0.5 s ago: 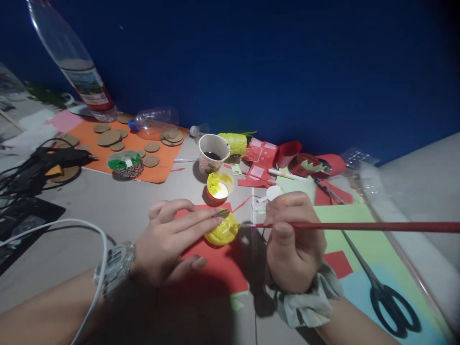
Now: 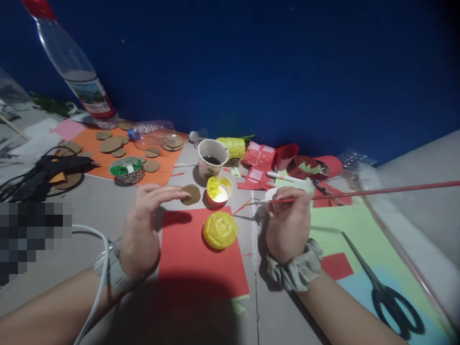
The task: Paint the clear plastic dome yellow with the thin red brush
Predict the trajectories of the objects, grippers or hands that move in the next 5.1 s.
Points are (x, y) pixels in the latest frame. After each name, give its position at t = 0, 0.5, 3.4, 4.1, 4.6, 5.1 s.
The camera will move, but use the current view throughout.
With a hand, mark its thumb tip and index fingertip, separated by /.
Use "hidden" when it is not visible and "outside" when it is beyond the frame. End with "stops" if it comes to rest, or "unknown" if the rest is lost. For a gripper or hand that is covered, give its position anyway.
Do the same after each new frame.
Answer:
thin red paintbrush: (349, 194) (346, 229) (396, 230) outside hidden (395, 279)
small brown cardboard disc: (190, 195) hidden (177, 194) stops
right hand: (309, 191)/(279, 199) (289, 187)/(286, 194) (353, 176)/(313, 176) unknown

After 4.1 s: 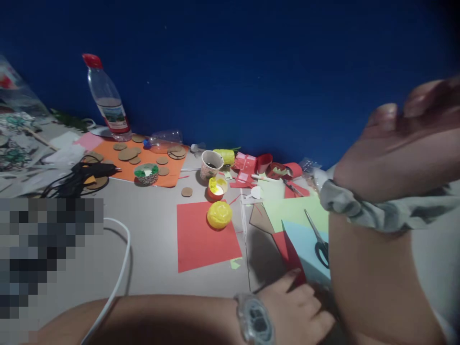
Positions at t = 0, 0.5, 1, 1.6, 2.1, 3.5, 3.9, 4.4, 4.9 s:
thin red paintbrush: (344, 199) (381, 203) (320, 228) (316, 224) (317, 223) (320, 229) (321, 232) (322, 237) (321, 237)
small brown cardboard disc: (187, 192) (187, 192) (187, 192) (187, 192) (187, 194) (200, 216) stops
left hand: outside/(326, 305) outside/(298, 297) (198, 230)/(196, 234) (194, 220)/(188, 223) (187, 195)/(183, 191) (201, 218)/(197, 209) (202, 219)/(196, 208) (202, 219)/(196, 206) (198, 218)/(194, 206)

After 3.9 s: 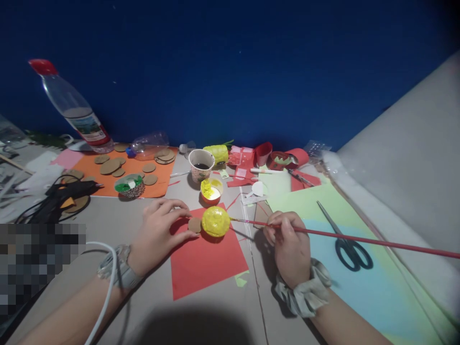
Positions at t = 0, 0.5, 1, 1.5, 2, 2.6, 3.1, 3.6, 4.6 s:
thin red paintbrush: (344, 237) (345, 243) (344, 244) (345, 243) (346, 238) (337, 238) (343, 248) (346, 261) (343, 254)
yellow-painted plastic dome: (216, 221) (215, 220) (214, 216) (213, 223) (216, 224) (216, 224) (214, 226) (214, 235) (211, 250)
left hand: (197, 231)/(190, 218) (197, 231)/(189, 216) (193, 229)/(187, 216) (193, 238)/(190, 226) (193, 231)/(186, 220) (198, 235)/(190, 222) (197, 234)/(189, 221) (192, 234)/(186, 221) (194, 242)/(189, 225)
right hand: (281, 214)/(275, 226) (282, 216)/(274, 227) (283, 218)/(274, 228) (284, 222)/(275, 235) (286, 214)/(280, 227) (278, 215)/(270, 224) (284, 221)/(275, 232) (290, 238)/(277, 249) (294, 227)/(282, 238)

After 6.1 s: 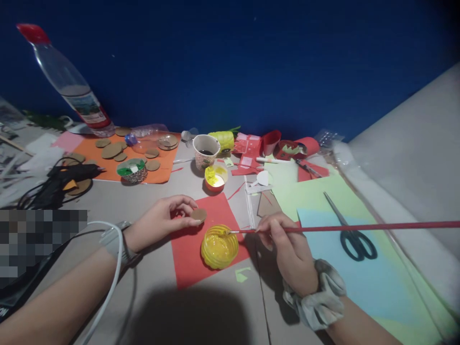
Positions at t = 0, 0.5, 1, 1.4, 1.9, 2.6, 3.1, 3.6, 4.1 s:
thin red paintbrush: (344, 228) (341, 235) (333, 274) (333, 259) (320, 215) (323, 223) (328, 247) stops
small brown cardboard disc: (198, 215) (195, 208) (196, 206) (196, 206) (193, 201) (185, 198) (180, 196) stops
left hand: (202, 220)/(197, 212) (197, 211)/(195, 206) (197, 209)/(195, 204) (195, 210)/(194, 204) (195, 208)/(188, 196) (191, 216)/(188, 219) (204, 252)/(194, 241) (203, 246)/(193, 241) (195, 239)/(193, 237)
right hand: (269, 222)/(259, 233) (278, 221)/(266, 232) (256, 241)/(248, 250) (266, 233)/(254, 240) (282, 206)/(270, 223) (283, 209)/(269, 225) (274, 229)/(258, 241) (270, 229)/(256, 240) (269, 229)/(256, 240)

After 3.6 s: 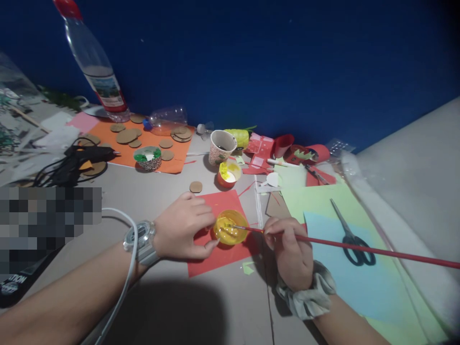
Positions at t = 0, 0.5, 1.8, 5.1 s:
thin red paintbrush: (345, 245) (344, 244) (341, 245) (344, 256)
left hand: (216, 236)/(206, 230) (208, 229)/(207, 227) (200, 222)/(204, 223) (190, 191)/(196, 181)
right hand: (285, 225)/(269, 235) (283, 226)/(269, 235) (285, 225)/(270, 235) (310, 225)/(293, 220)

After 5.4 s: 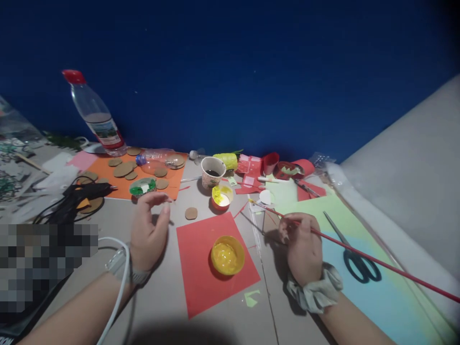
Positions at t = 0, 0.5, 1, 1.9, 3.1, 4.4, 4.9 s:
thin red paintbrush: (352, 250) (351, 260) (328, 136) (239, 126) (325, 105) (185, 122) (164, 139)
left hand: (169, 207)/(167, 199) (120, 189)/(97, 180) (154, 192)/(93, 178) (153, 194)/(104, 173) (385, 342)/(352, 278) (149, 195)/(93, 175) unknown
right hand: (302, 217)/(287, 220) (292, 227)/(281, 227) (247, 144)/(245, 161) (199, 129)/(206, 150) (286, 88)/(279, 120) (151, 137)/(159, 153) (143, 160)/(148, 166)

